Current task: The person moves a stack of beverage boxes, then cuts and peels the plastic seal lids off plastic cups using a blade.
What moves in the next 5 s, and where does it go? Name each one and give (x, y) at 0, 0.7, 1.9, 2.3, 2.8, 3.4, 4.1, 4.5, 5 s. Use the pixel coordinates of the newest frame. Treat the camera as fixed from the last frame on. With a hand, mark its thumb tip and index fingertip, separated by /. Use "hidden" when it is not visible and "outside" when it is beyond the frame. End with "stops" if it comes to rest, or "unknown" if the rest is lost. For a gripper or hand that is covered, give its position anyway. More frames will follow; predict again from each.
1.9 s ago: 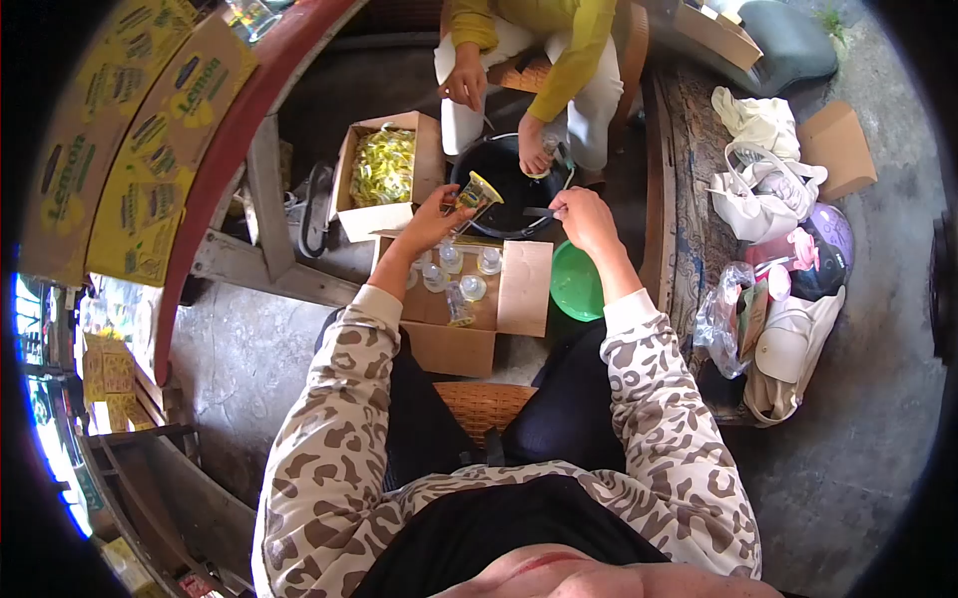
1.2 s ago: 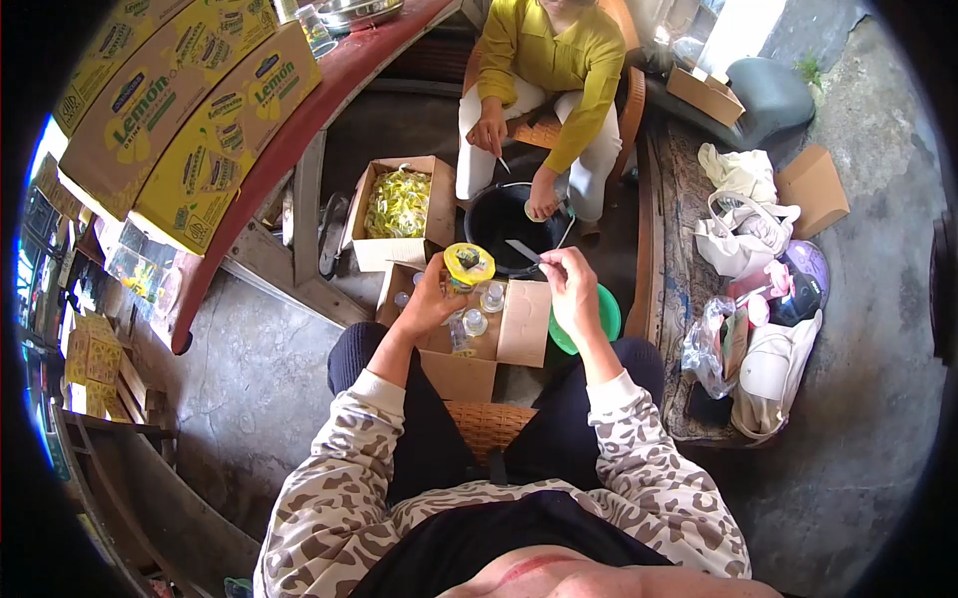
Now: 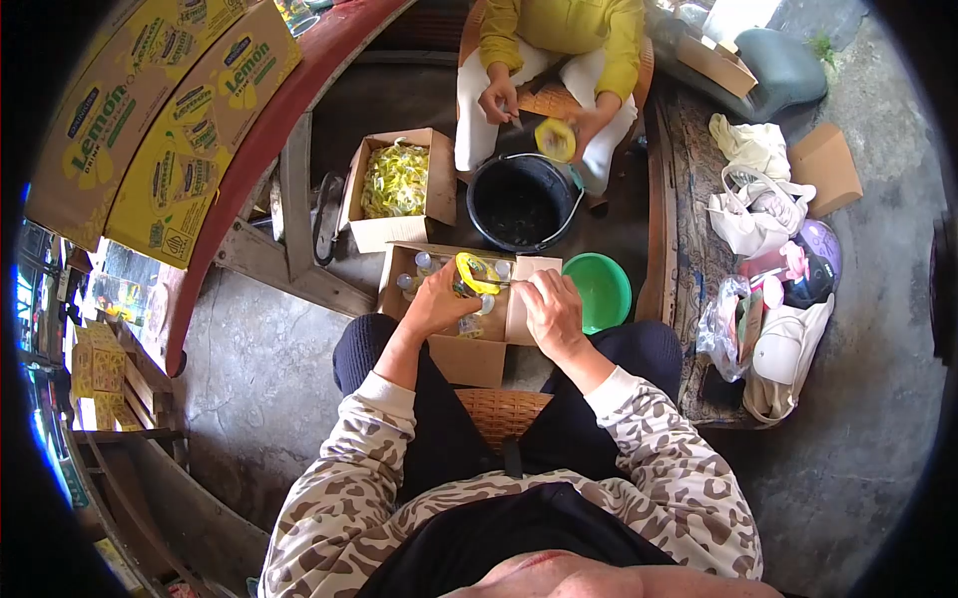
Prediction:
small metal blade: (501, 283) (503, 284) (508, 281) (511, 282) (526, 251) (506, 266) (502, 265) (506, 271) (511, 273)
left hand: (480, 300)/(470, 264) (479, 304)/(478, 276) (484, 307)/(490, 283) (485, 313)/(492, 294) (491, 293)/(477, 256) (491, 277)/(471, 248) (487, 283)/(468, 248) (491, 292)/(478, 263) (494, 298)/(493, 276)
right hand: (524, 296)/(519, 287) (523, 300)/(518, 289) (526, 295)/(522, 287) (526, 295)/(522, 288) (541, 270)/(542, 258) (536, 276)/(533, 273) (532, 285)/(525, 273) stops

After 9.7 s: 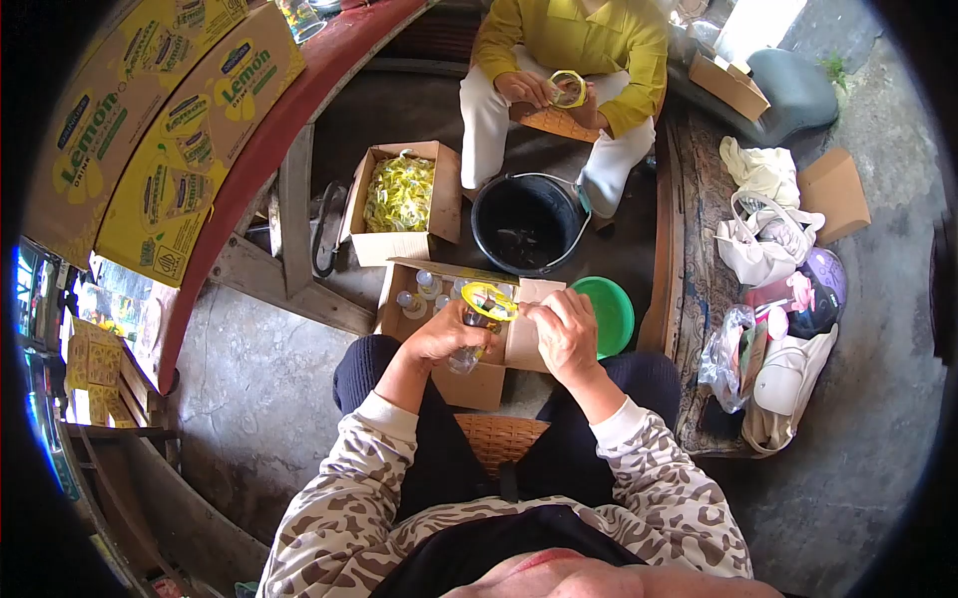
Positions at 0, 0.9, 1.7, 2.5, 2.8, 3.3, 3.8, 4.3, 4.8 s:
left hand: (493, 342)/(499, 321) (492, 337)/(500, 313) (496, 325)/(495, 299) (498, 328)/(495, 305) (500, 333)/(502, 314) (495, 324)/(495, 295) (500, 336)/(502, 307) (494, 318)/(491, 300) (505, 326)/(498, 298)

